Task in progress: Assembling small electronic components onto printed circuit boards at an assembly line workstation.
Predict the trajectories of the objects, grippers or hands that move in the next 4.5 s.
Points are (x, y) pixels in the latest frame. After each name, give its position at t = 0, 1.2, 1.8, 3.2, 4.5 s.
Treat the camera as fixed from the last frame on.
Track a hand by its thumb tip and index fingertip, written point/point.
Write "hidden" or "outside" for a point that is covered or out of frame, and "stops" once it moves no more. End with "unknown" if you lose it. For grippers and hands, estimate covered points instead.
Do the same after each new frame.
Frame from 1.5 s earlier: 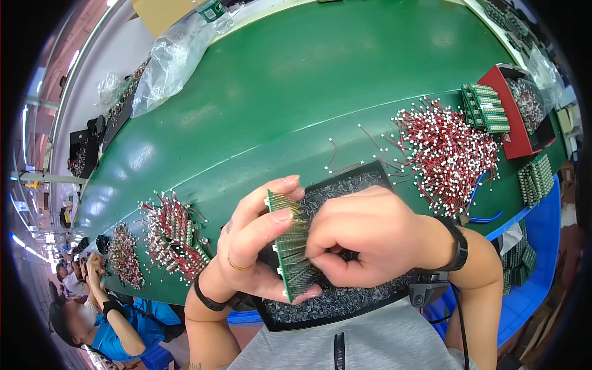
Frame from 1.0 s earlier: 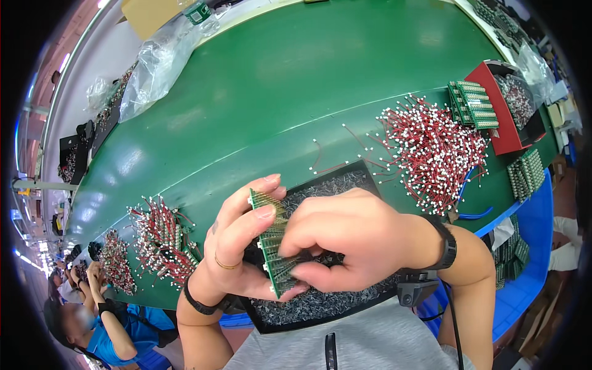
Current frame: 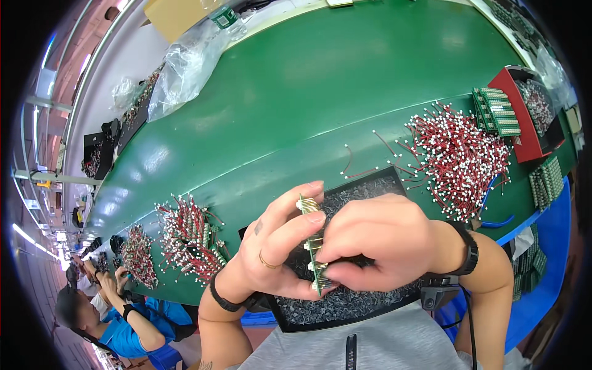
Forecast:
green circuit board panel with pins: (314, 244) (308, 240) (307, 235) (309, 237) (304, 232)
left hand: (335, 286)/(321, 214) (334, 275)/(315, 208) (331, 270)/(309, 201) (332, 273)/(312, 203) (332, 275)/(298, 196)
right hand: (335, 261)/(336, 258) (335, 281)/(334, 266) (335, 271)/(338, 260) (333, 273)/(345, 265) (335, 268)/(337, 258)

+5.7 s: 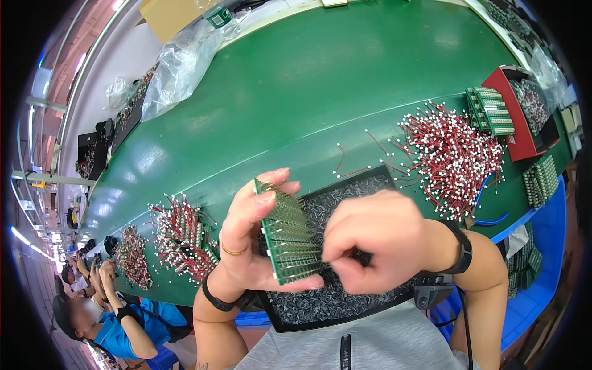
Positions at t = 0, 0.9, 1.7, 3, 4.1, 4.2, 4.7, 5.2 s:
green circuit board panel with pins: (287, 235) (280, 235) (273, 235) (293, 222) (421, 126) (478, 115) (497, 114) (497, 114)
left hand: (322, 285)/(276, 193) (319, 284)/(257, 190) (314, 286)/(242, 195) (307, 286)/(251, 162) (262, 222)/(252, 193) (262, 222)/(254, 198) (241, 215)/(235, 191) (222, 199)/(224, 181)
right hand: (332, 261)/(335, 253) (329, 262)/(329, 256) (326, 265)/(328, 258) (332, 258)/(311, 210) (464, 139)/(452, 122) (505, 133)/(500, 127) (535, 188)/(529, 185) (483, 289)/(485, 283)

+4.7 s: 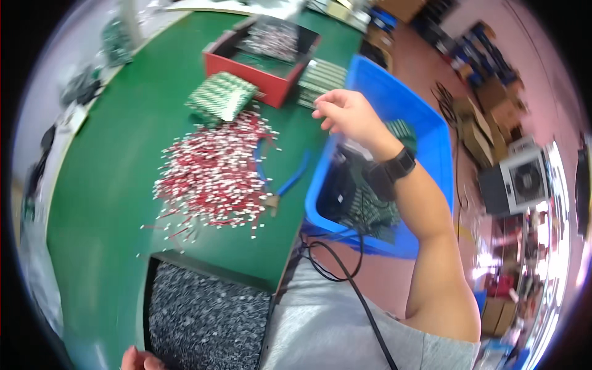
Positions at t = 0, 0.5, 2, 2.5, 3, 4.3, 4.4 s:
green circuit board panel: hidden hidden (146, 323) (156, 335) (160, 331) stops
left hand: (144, 356)/(128, 344) (126, 357)/(117, 345) (196, 339)/(113, 324) (197, 339)/(113, 324) (194, 338)/(117, 318) (194, 342)/(126, 319) (193, 341)/(126, 320)
right hand: (320, 104)/(316, 107) (381, 196)/(377, 191) (142, 314)/(124, 284) (167, 336)/(142, 294) (163, 324)/(149, 289) (163, 323)/(154, 291) (163, 323)/(155, 290)

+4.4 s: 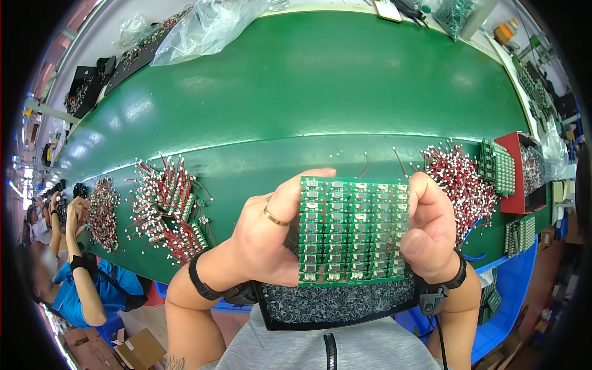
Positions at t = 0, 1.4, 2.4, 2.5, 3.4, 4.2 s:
left hand: (341, 261)/(333, 176) (334, 257)/(332, 185) (335, 255)/(331, 184) (337, 257)/(329, 181) (335, 252)/(323, 185) (337, 261)/(333, 193)

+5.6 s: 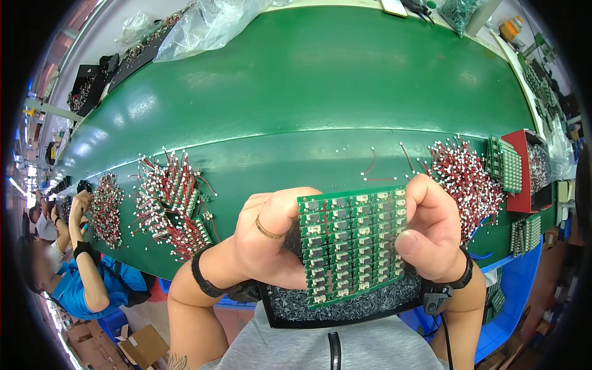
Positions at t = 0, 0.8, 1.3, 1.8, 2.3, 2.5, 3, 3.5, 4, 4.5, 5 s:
green circuit board panel: (353, 246) (351, 250) (358, 242) (360, 207) (313, 188) (313, 179) (544, 222) (543, 232) (565, 154) (565, 143) (563, 125)
left hand: (340, 268)/(326, 208) (338, 270)/(324, 212) (342, 264)/(334, 195) (331, 251)/(311, 157) (273, 234)/(257, 153) (262, 216)/(261, 151) (240, 176)/(242, 163) (246, 171)/(244, 163) (250, 177)/(245, 171) (254, 178)/(250, 172) (255, 185)/(253, 181)
right hand: (389, 241)/(405, 217) (386, 245)/(402, 221) (389, 240)/(410, 214) (395, 219)/(414, 196) (359, 203)/(360, 163) (367, 198)/(359, 169) (544, 238)/(541, 230) (544, 236)/(540, 237) (574, 165)/(568, 166) (561, 225)/(558, 223) (560, 178)/(559, 171)

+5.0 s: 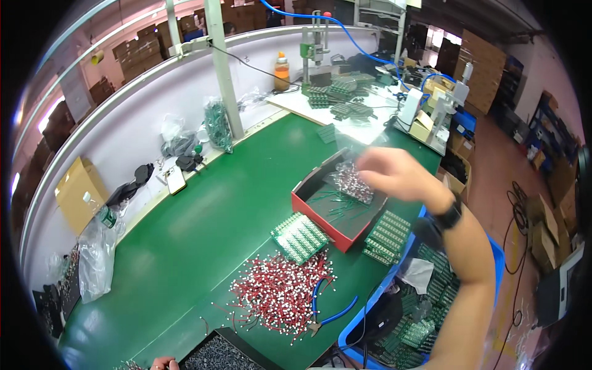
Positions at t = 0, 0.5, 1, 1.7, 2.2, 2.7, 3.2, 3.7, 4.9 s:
green circuit board panel: (327, 133) (337, 135) (337, 138) (370, 122) (374, 135) (378, 148) (384, 149) (366, 121) hidden
left hand: (173, 361)/(173, 360) (184, 367)/(183, 366) outside/(184, 368) (184, 365)/(183, 363) (184, 359)/(181, 358) (181, 357)/(179, 356) (181, 364)/(179, 363) (180, 364)/(179, 364) (154, 348)/(155, 346)
right hand: (365, 175)/(363, 167) (336, 140)/(343, 131) (337, 137)/(335, 129) (376, 94)/(379, 95) (409, 114)/(409, 116) (384, 150)/(392, 152) (366, 150)/(373, 147) (376, 126)/(380, 133) (415, 344)/(421, 324)

